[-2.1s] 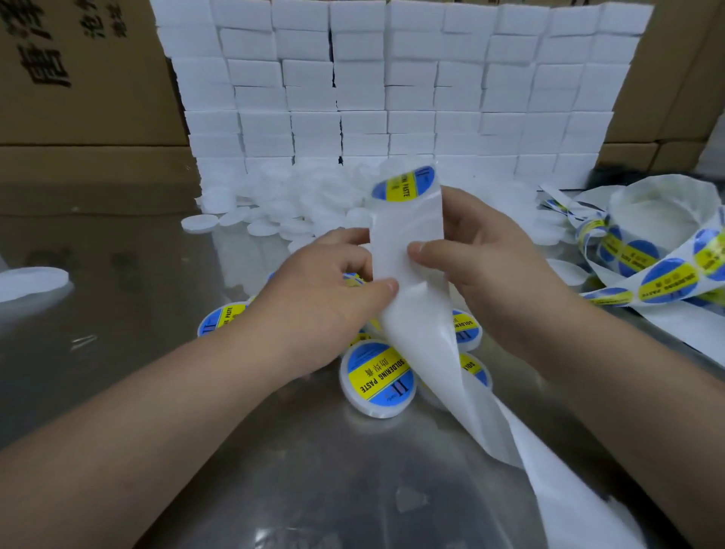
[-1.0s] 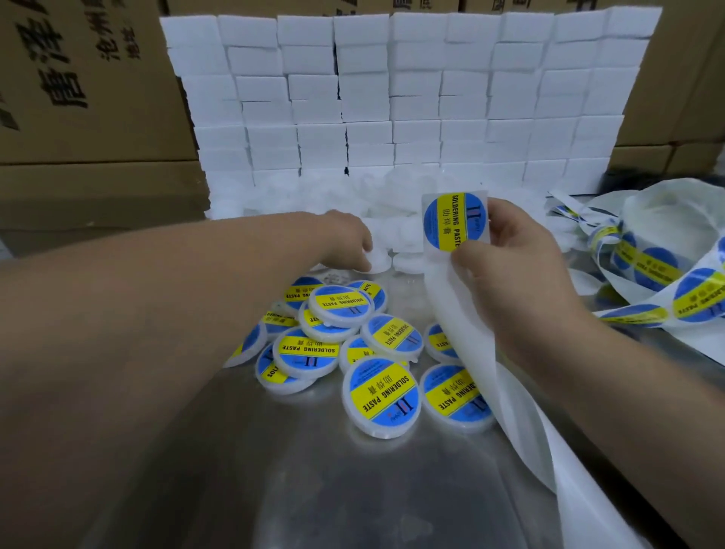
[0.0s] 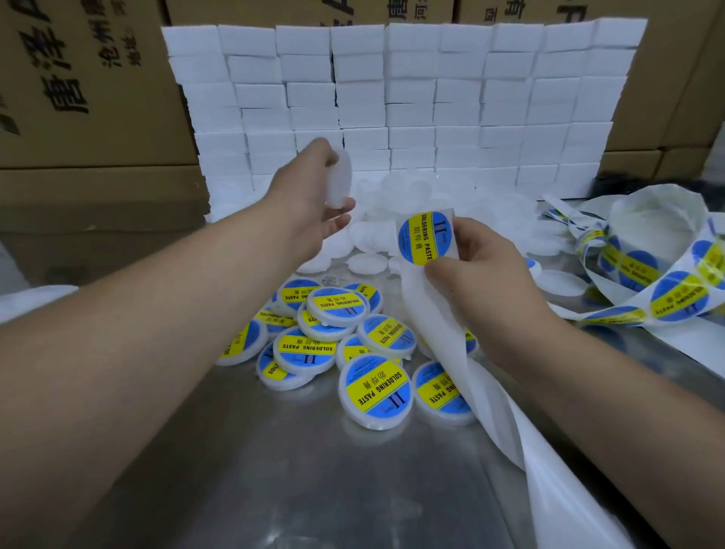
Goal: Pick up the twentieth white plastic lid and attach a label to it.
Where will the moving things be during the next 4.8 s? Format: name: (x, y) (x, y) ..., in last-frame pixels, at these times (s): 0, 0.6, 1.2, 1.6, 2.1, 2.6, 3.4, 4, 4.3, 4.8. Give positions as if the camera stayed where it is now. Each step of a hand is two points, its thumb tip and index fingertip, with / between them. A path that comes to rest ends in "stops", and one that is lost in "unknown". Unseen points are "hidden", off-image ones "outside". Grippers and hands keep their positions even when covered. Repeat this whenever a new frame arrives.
label backing strip: (437, 323) (416, 339) (420, 342) (415, 337) (418, 340) (422, 318) (438, 331) (428, 341) (427, 351) (431, 355)
white plastic lid: (339, 178) (361, 275) (353, 285) (343, 276) (354, 289) (288, 242) (311, 254) (321, 259) (334, 271) (346, 275)
round blue and yellow label: (425, 238) (388, 251) (381, 276) (377, 269) (376, 280) (323, 224) (389, 259) (358, 261) (350, 276) (353, 276)
left hand: (331, 156)/(337, 160) (400, 274)/(397, 263) (406, 294)/(392, 262) (380, 270)/(372, 246) (395, 291)/(383, 264) (311, 206)/(310, 231) (380, 264)/(341, 221) (316, 211)/(345, 196) (324, 208)/(368, 226) (376, 255)/(378, 224)
right hand: (430, 262)/(408, 239) (379, 278)/(361, 273) (387, 288)/(365, 295) (382, 285)/(377, 274) (379, 279)/(373, 307) (421, 263)/(409, 189) (403, 238)/(403, 278) (381, 263)/(383, 288) (372, 274)/(364, 296) (376, 271)/(376, 293)

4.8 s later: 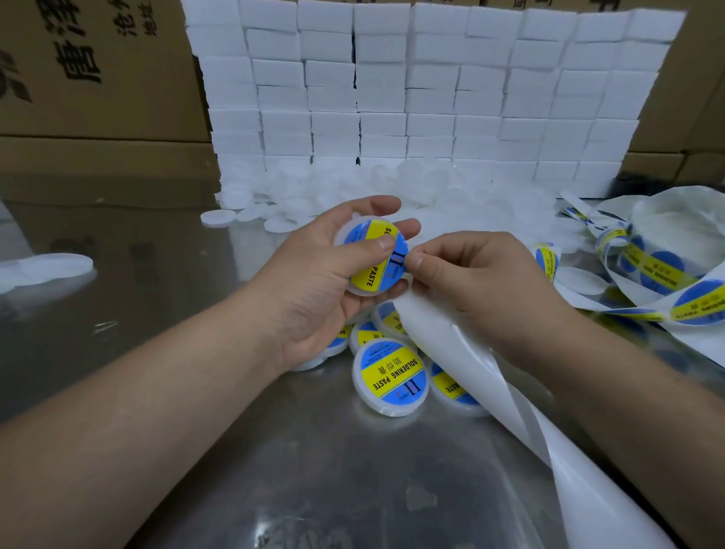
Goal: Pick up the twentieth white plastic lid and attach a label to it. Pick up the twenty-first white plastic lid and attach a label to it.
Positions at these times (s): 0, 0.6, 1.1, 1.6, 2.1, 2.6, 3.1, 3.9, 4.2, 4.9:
label backing strip: (451, 343) (449, 343) (450, 346) (446, 318) (421, 316) (461, 303) (426, 304) (422, 330) (409, 340) (484, 302)
white plastic lid: (369, 254) (370, 256) (380, 254) (346, 283) (352, 424) stops
round blue and yellow label: (375, 256) (373, 257) (380, 254) (347, 283) (352, 421) stops
round blue and yellow label: hidden hidden hidden hidden hidden hidden hidden hidden (366, 216) (492, 189)
left hand: (399, 236)/(403, 203) (394, 238)/(412, 209) (395, 215)/(402, 218) (320, 243)/(331, 238) (393, 221)/(402, 202) (383, 218)/(390, 200) (409, 225)/(407, 189) (376, 204)/(422, 221) (322, 165)/(383, 194) (321, 160)/(357, 172)
right hand: (397, 254)/(398, 275) (392, 254)/(393, 280) (386, 253)/(401, 280) (426, 261)/(398, 236) (423, 274)/(410, 221) (450, 207)/(472, 196) (418, 264)/(430, 198) (405, 292)/(400, 185) (397, 322)/(369, 249) (464, 226)/(448, 217)

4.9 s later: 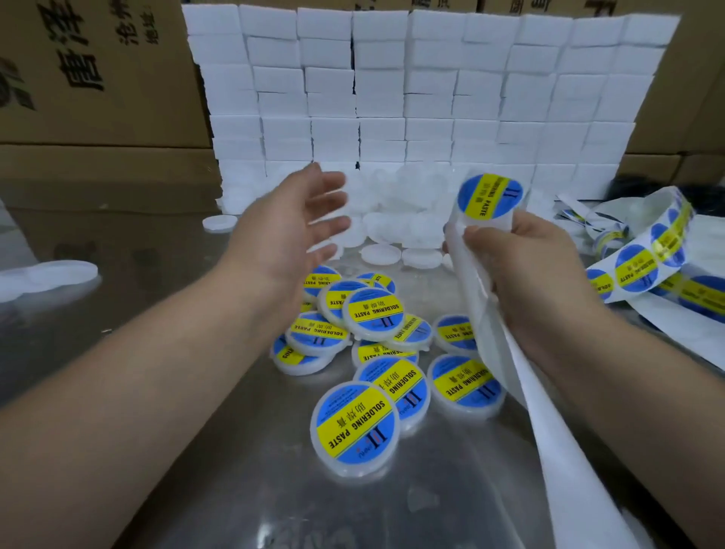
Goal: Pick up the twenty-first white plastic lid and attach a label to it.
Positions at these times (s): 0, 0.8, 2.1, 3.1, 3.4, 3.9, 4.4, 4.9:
label backing strip: (483, 306) (462, 305) (449, 313) (476, 312) (448, 336) (448, 343) (446, 346) (444, 348)
white plastic lid: hidden (384, 211) (277, 205) (303, 216) (347, 245) (360, 262) stops
round blue and yellow label: (489, 196) (462, 213) (326, 181) (432, 215) (380, 252) (368, 259) (362, 263) (362, 263)
left hand: (321, 169)/(356, 180) (390, 195)/(390, 201) (305, 164)/(314, 209) (316, 208)/(338, 199) (349, 203)/(377, 183) (359, 207)/(394, 214) (387, 242)/(394, 213) (388, 240)/(398, 219)
right hand: (462, 231)/(446, 223) (446, 242)/(436, 237) (441, 245)/(460, 182) (447, 208)/(441, 225) (398, 257)/(399, 270) (391, 271)/(376, 268) (385, 283)/(371, 280) (383, 279)/(379, 273)

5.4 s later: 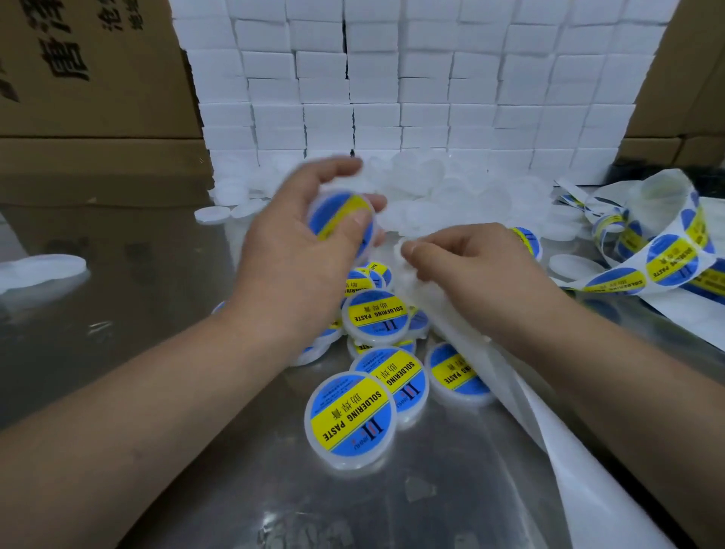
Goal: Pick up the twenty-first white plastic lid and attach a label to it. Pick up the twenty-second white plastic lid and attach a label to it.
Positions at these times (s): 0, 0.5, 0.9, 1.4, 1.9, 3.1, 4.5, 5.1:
label backing strip: (455, 328) (447, 343) (470, 344) (433, 303) (429, 275) (471, 298) (450, 324) (459, 312)
white plastic lid: (342, 224) (383, 262) (328, 272) (320, 286) stops
white plastic lid: hidden hidden hidden hidden hidden (322, 237) (374, 249) (274, 200)
round blue and yellow label: (342, 224) (383, 260) (330, 271) (320, 284) stops
round blue and yellow label: hidden hidden hidden hidden hidden (470, 212) (405, 236) (322, 181)
left hand: (364, 193)/(371, 158) (390, 205)/(410, 228) (315, 213)/(329, 240) (376, 200)/(402, 190) (341, 175)/(393, 178) (326, 209)/(331, 206) (425, 247)/(410, 226) (297, 168)/(309, 201)
right hand: (403, 232)/(402, 263) (386, 250)/(399, 270) (404, 248)/(385, 238) (413, 255)/(409, 175) (497, 151)/(461, 189) (461, 238)/(445, 193) (418, 240)/(433, 132) (441, 236)/(444, 131)

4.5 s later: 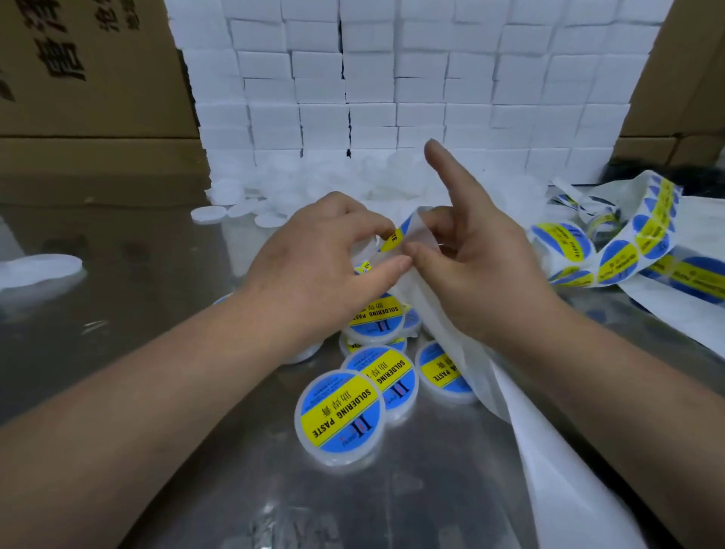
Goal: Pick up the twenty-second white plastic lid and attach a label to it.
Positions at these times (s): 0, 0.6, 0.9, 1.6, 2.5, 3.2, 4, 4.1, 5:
label backing strip: (439, 323) (449, 311) (444, 319) (447, 313) (433, 326) (431, 329) (431, 330) (431, 330) (446, 347)
white plastic lid: (365, 249) (265, 201) (295, 219) (320, 225) (338, 240) (344, 244) (346, 248) (346, 248) (375, 261)
round blue and yellow label: (395, 237) (313, 182) (349, 203) (388, 222) (353, 245) (349, 246) (350, 248) (350, 249) (375, 260)
left hand: (415, 248)/(401, 226) (289, 169)/(301, 201) (323, 188)/(334, 208) (380, 238)/(352, 194) (323, 181)/(370, 189) (367, 230)/(377, 188) (367, 225)/(378, 192) (367, 226)/(379, 195) (376, 217)/(396, 235)
right hand: (408, 240)/(422, 134) (431, 236)/(434, 133) (437, 242)/(382, 194) (412, 223)/(409, 244) (375, 253)/(369, 259) (375, 256)/(357, 260) (374, 257)/(359, 264) (375, 257)/(362, 268) (381, 246)/(397, 275)

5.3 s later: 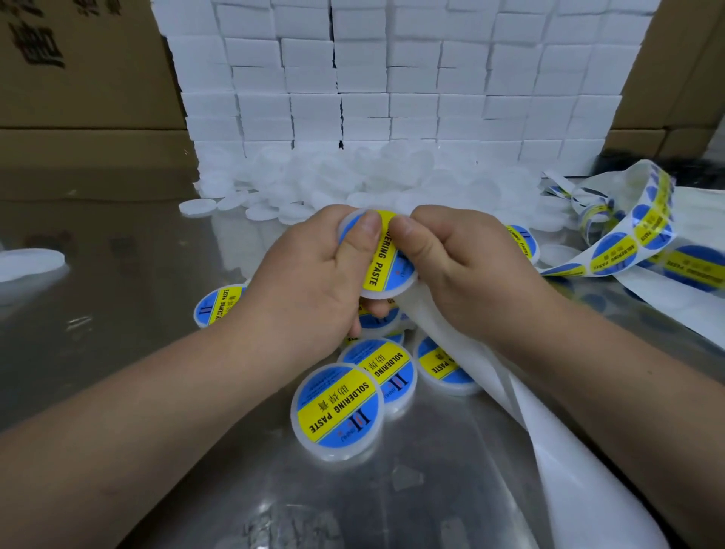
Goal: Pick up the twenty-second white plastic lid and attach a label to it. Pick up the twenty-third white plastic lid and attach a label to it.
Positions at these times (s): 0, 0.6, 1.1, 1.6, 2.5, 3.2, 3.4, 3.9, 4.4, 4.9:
label backing strip: (446, 337) (445, 315) (412, 301) (399, 267) (461, 290) (452, 291) (444, 290) (434, 286) (432, 292) (424, 302)
white plastic lid: (377, 254) (318, 247) (318, 279) stops
white plastic lid: hidden hidden hidden hidden hidden (354, 194) (337, 164) (307, 214) (351, 227) (324, 214)
round blue and yellow label: (377, 252) (319, 246) (317, 278) stops
left hand: (377, 205)/(394, 235) (319, 215)/(315, 202) (363, 212)/(380, 190) (333, 182)/(378, 177) (316, 188)/(330, 199) (356, 179)/(358, 186) (320, 148)/(336, 152) (302, 172)/(323, 178) (392, 232)/(393, 213) (364, 188)/(363, 208)
right hand: (392, 217)/(419, 266) (425, 243)/(389, 217) (397, 246)/(378, 166) (434, 183)/(432, 175) (454, 228)/(427, 179) (453, 221)/(438, 185) (439, 218)/(430, 199) (411, 213)/(402, 204) (398, 235)/(409, 255) (387, 251)/(376, 243)

